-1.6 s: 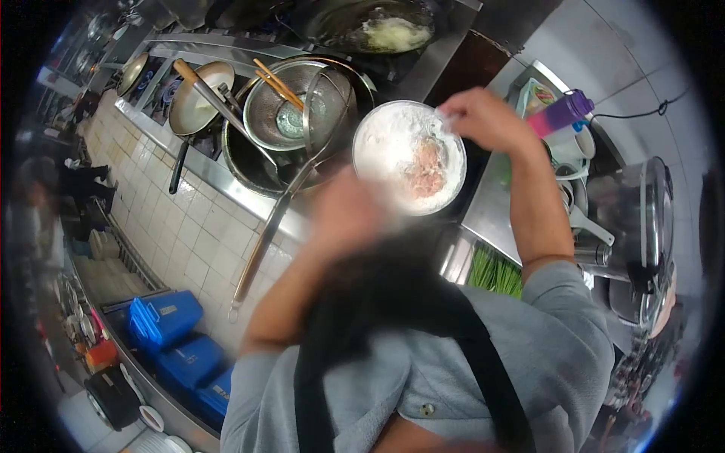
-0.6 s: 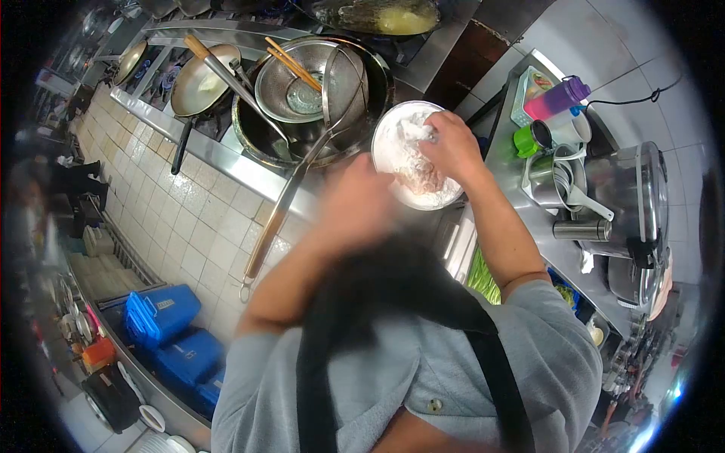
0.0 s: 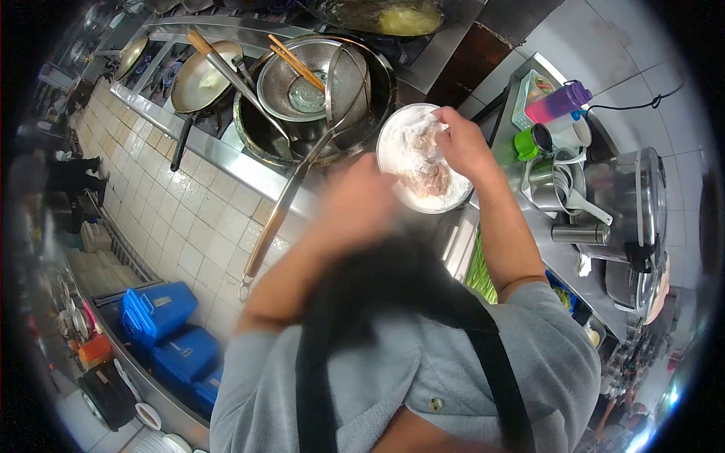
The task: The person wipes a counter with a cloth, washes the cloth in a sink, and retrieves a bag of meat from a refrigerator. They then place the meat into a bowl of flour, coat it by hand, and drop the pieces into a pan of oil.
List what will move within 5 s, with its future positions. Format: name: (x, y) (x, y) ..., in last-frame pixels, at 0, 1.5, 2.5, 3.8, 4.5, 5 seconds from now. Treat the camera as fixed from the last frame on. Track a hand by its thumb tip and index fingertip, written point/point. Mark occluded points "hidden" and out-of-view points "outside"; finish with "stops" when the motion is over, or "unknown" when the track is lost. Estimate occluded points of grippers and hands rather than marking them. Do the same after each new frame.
metal bowl of flour: (426, 157) (425, 160) (425, 163) (428, 173) (432, 168) (424, 166)
piece of raw meat: (425, 137) (410, 154) (427, 146) (428, 159) (422, 160) (446, 143)
piece of raw meat: (427, 180) (419, 187) (426, 188) stops
right hand: (436, 134)/(439, 115) (421, 152)/(426, 137) (445, 131)/(445, 127) (434, 167)/(434, 149) (434, 156)/(429, 142) (448, 135)/(447, 116)

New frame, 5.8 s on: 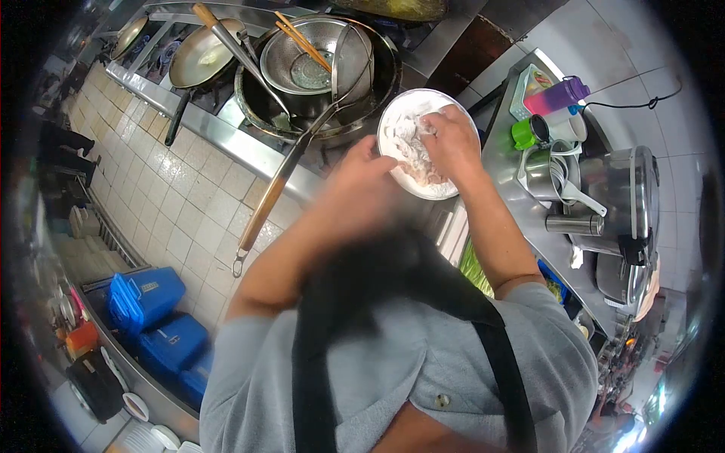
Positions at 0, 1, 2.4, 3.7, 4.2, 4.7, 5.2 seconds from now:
metal bowl of flour: (428, 144) (426, 139) (430, 136) (402, 101) (419, 120) (420, 121) (426, 123)
piece of raw meat: (416, 135) (432, 128) (454, 103) outside hidden hidden hidden
piece of raw meat: (421, 171) (428, 165) (431, 161) (417, 120) (427, 98) (417, 113) (416, 120)
left hand: (395, 160)/(398, 139) (397, 155)/(398, 135) (390, 159)/(391, 132) (377, 138)/(379, 111) (392, 139)/(389, 120) stops
right hand: (430, 133)/(428, 120) (459, 120)/(457, 106) (468, 96)/(467, 80) (436, 88)/(426, 72) (430, 112)/(441, 99) (425, 119)/(431, 101) (428, 128)/(427, 111)

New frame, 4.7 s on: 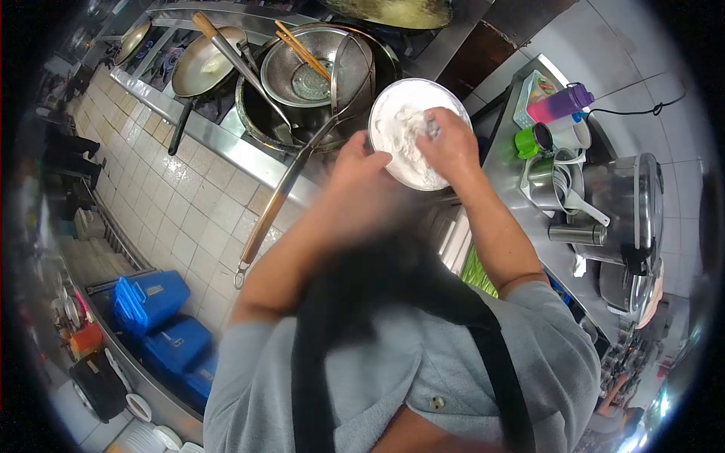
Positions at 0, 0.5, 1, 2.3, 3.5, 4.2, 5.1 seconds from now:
piece of raw meat: (417, 126) (416, 133) (428, 124) (443, 105) (423, 132) (452, 118) (424, 131)
right hand: (425, 132)/(431, 113) (428, 141)/(428, 123) (438, 120)/(444, 109) (449, 111)/(461, 101) (443, 132)/(447, 113) (470, 106)/(469, 92) (446, 131)/(436, 110)

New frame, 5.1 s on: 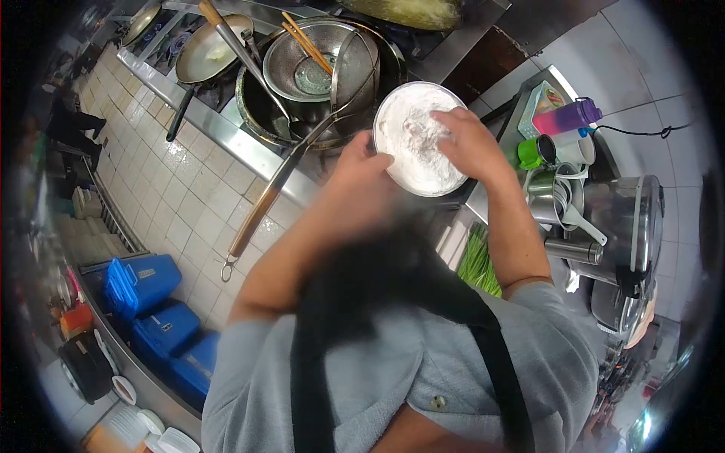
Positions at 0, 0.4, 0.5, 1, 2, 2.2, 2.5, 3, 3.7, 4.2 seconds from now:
metal bowl of flour: (425, 139) (421, 141) (421, 141) (424, 147) (346, 123) (251, 148) (125, 251) (138, 311) (107, 300) (71, 275)
piece of raw meat: (424, 135) (424, 122) (433, 122) (425, 144) (424, 7) (425, 13) hidden hidden hidden hidden
left hand: (392, 155)/(394, 133) (387, 158)/(389, 135) (387, 156)/(388, 133) (389, 158)/(390, 136) (299, 172)/(287, 144) (214, 221)/(205, 194) (132, 309)/(124, 288) (150, 342)/(145, 333) (119, 323)/(120, 320) (77, 294)/(79, 292)
right hand: (446, 136)/(439, 114) (445, 127)/(439, 110) (448, 124)/(443, 106) (432, 145)/(427, 126) outside outside outside outside (66, 129)/(66, 128) (149, 159)/(153, 155)

